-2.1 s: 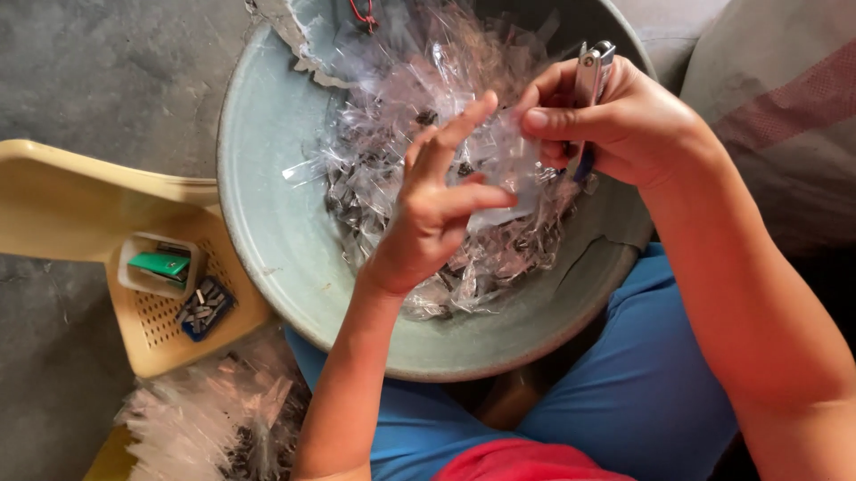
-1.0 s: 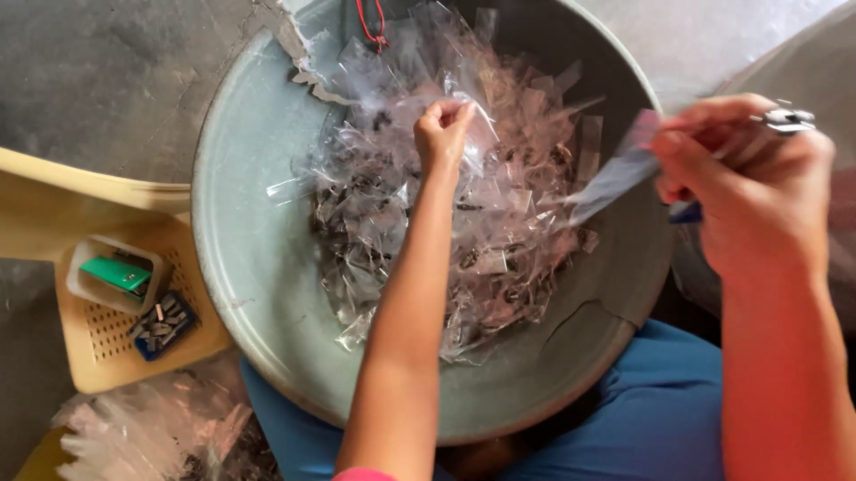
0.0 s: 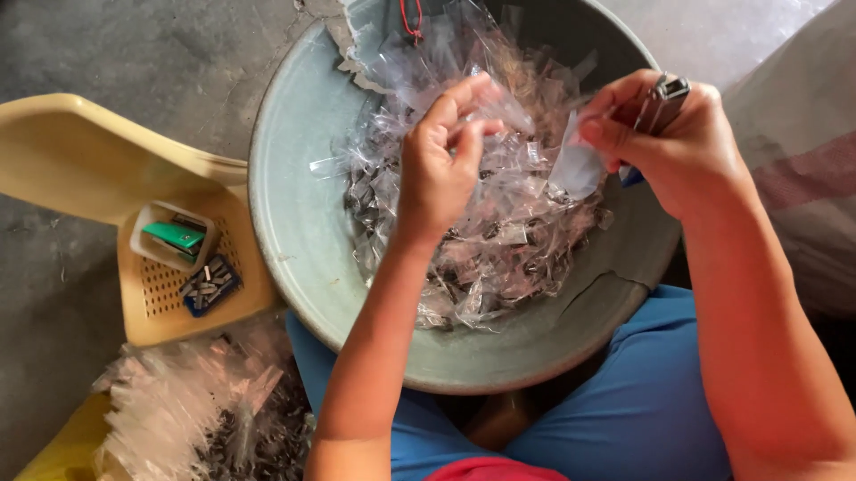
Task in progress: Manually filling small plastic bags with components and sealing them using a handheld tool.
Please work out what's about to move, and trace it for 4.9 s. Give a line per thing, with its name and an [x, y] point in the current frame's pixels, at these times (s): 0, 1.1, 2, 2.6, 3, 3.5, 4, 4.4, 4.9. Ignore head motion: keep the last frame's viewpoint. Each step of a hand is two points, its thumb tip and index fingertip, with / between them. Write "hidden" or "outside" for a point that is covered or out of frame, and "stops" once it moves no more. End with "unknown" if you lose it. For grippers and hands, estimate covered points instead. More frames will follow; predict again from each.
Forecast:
metal stapler with blue tip: [654, 123] [736, 122] [606, 148] [607, 147] [618, 132] [568, 154] [600, 114] [556, 144] [535, 172]
small bundle of clear plastic sachets: [578, 158] [618, 175] [532, 180] [522, 186] [538, 195] [506, 171] [504, 237] [77, 437] hidden
left hand: [478, 127]/[485, 84] [504, 220]/[513, 225] [524, 155]/[516, 162] [543, 202]/[528, 169] [542, 185]/[560, 210] [503, 171]/[516, 207] [488, 279]/[481, 294] [100, 443]/[95, 456] [189, 315]/[186, 306]
right hand: [583, 126]/[591, 123] [670, 110]/[693, 90] [544, 160]/[540, 145] [539, 168]/[547, 157] [547, 153]/[569, 141] [544, 112]/[515, 110] [594, 56]/[591, 115] [541, 157]/[557, 158] [513, 188]/[507, 186]

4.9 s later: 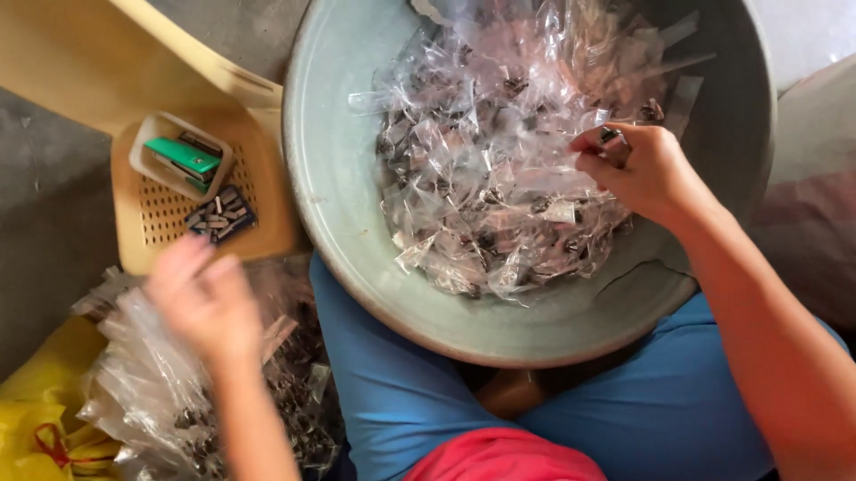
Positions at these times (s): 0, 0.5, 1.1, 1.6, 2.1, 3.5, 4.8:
metal stapler with blue tip: [614, 144] [677, 175] outside outside [740, 265] hidden [722, 319]
large bunch of clear plastic sachets: [495, 29] [495, 29] [529, 3] [581, 32] hidden [561, 256] [561, 256]
left hand: [211, 254]/[207, 244] [557, 94]/[571, 97] [578, 27]/[482, 17] [574, 80]/[559, 67] unknown
right hand: [584, 159]/[575, 155] [634, 204]/[627, 203] outside [853, 134]/outside [679, 241]/[686, 237] [574, 314]/[568, 309] [664, 298]/[668, 258]

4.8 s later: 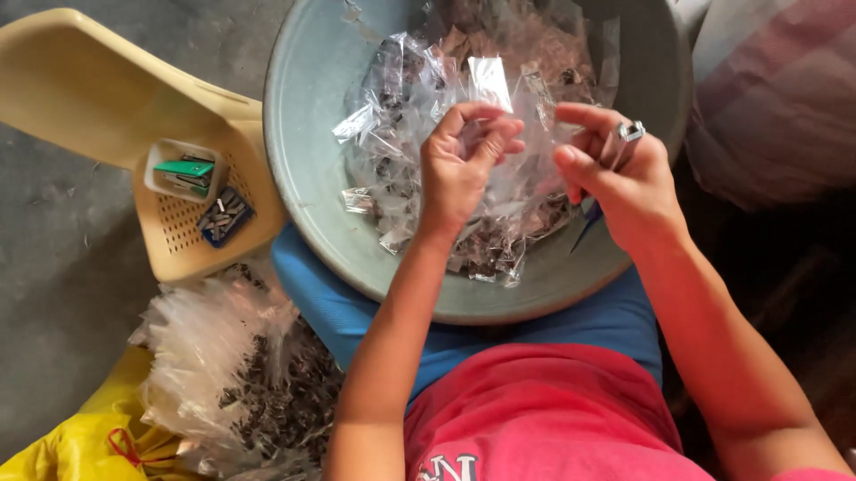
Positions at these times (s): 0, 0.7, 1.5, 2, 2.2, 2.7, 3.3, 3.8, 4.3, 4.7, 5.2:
metal stapler with blue tip: [611, 158] [615, 112] [616, 96] [654, 91] [658, 80] [582, 100] [625, 81] [650, 72] [560, 109] [583, 78] [511, 160]
small bundle of clear plastic sachets: hidden [534, 141] [536, 150] [546, 92] [548, 109] [506, 148] [529, 144] [513, 156] [507, 184] [464, 194] [228, 356]
left hand: [513, 129]/[500, 115] [507, 148]/[525, 113] [550, 191]/[539, 142] [438, 118]/[416, 111] [433, 109]/[439, 111] [488, 129]/[498, 114] [535, 148]/[549, 175] [525, 145]/[535, 177] [525, 170]/[524, 192] [435, 254]/[429, 253] [238, 350]/[216, 359]
right hand: [558, 153]/[557, 122] [558, 120]/[556, 107] [555, 116]/[565, 98] [577, 105]/[593, 91] [582, 85]/[601, 79] [524, 109]/[529, 95] [552, 97]/[569, 84] [578, 70]/[580, 27] [562, 46]/[540, 105] [585, 15]/[573, 75] [497, 175]/[491, 162]

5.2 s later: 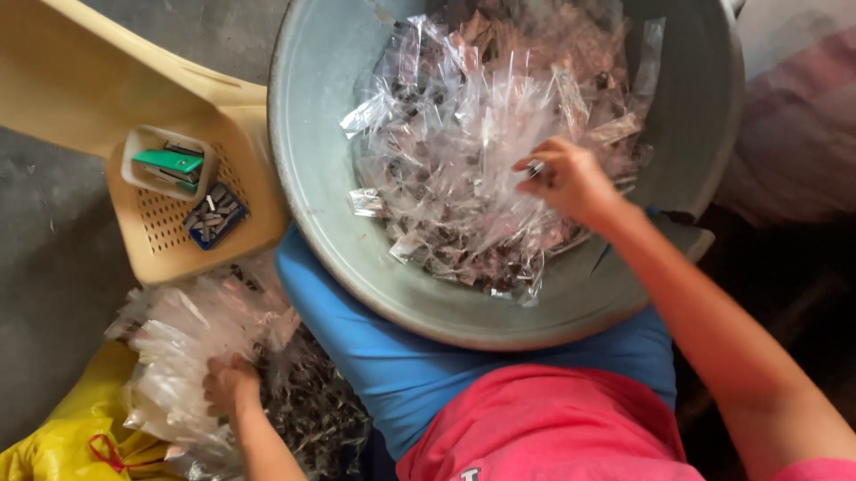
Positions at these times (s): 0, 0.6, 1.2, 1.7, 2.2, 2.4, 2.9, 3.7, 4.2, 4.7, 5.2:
metal stapler with blue tip: [539, 171] [603, 148] [632, 112] [666, 99] [707, 133] [711, 127] [754, 102] [775, 107] [703, 95] [695, 129] [711, 104]
small bundle of clear plastic sachets: hidden hidden [555, 126] [545, 153] [597, 150] [594, 144] [614, 173] [657, 129] [610, 124] [591, 176] [574, 176]
left hand: [232, 353]/[207, 361] [466, 151]/[442, 130] [560, 162]/[559, 139] [518, 159]/[531, 164] [565, 137]/[576, 114] [581, 148]/[596, 124] [584, 233]/[593, 223] [499, 102]/[496, 106] [584, 128]/[579, 121] [576, 154]/[594, 143] [582, 174]/[589, 205]
right hand: [522, 186]/[516, 170] [574, 161]/[570, 145] [605, 79]/[577, 85] [619, 87]/[619, 82] [631, 136]/[641, 125] [631, 136]/[626, 81] [672, 106]/[681, 104] [698, 98]/[711, 96] [637, 87]/[629, 74] [619, 154]/[599, 113] [635, 103]/[641, 67]

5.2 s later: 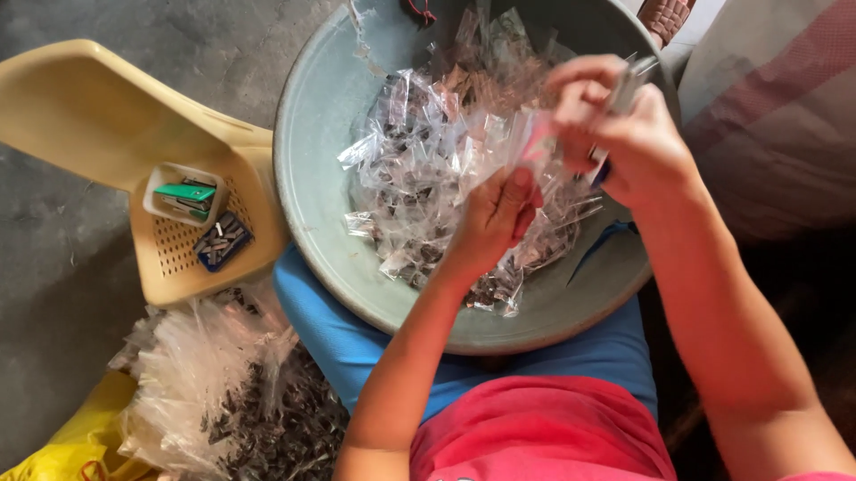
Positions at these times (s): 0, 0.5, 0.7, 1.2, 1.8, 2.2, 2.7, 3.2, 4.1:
metal stapler with blue tip: [617, 114] [539, 134] [546, 122] [571, 134] [261, 283] [212, 332] [218, 332] [197, 335] [351, 288]
small bundle of clear plastic sachets: [522, 180] [498, 211] [493, 242] [122, 393] hidden hidden hidden hidden hidden
strip of staples: hidden hidden hidden hidden hidden hidden [234, 243] [231, 243] [338, 241]
left hand: [525, 176]/[539, 206] [510, 190]/[513, 215] [516, 232]/[503, 253] [176, 389]/[164, 413] [274, 319]/[272, 296] [206, 320]/[217, 299] [206, 329]/[221, 314] [170, 324]/[215, 325] [370, 256]/[389, 234]
right hand: [558, 115]/[562, 89] [532, 79]/[514, 132] [525, 67]/[534, 118] [536, 112]/[542, 122] [263, 317]/[253, 267] [245, 331]/[244, 322] [246, 248]/[236, 248] [237, 248]/[223, 244] [351, 230]/[345, 234]

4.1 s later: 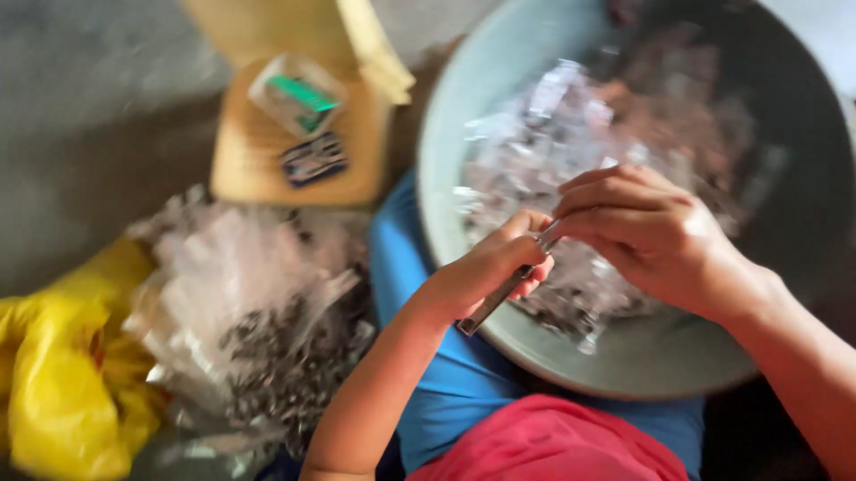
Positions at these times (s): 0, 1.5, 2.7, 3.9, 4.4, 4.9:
metal stapler with blue tip: [511, 278] outside [778, 220] outside outside outside
small bundle of clear plastic sachets: hidden hidden [710, 195] [844, 257] [822, 247] [785, 243]
left hand: [542, 254]/[556, 237] [696, 215]/[719, 163] [694, 226]/[699, 222] [829, 215]/[818, 216] [844, 241]/[817, 238] [817, 261]/[779, 274]
right hand: [575, 228]/[557, 227] outside [753, 186]/[743, 188] outside outside [836, 210]/[842, 209]

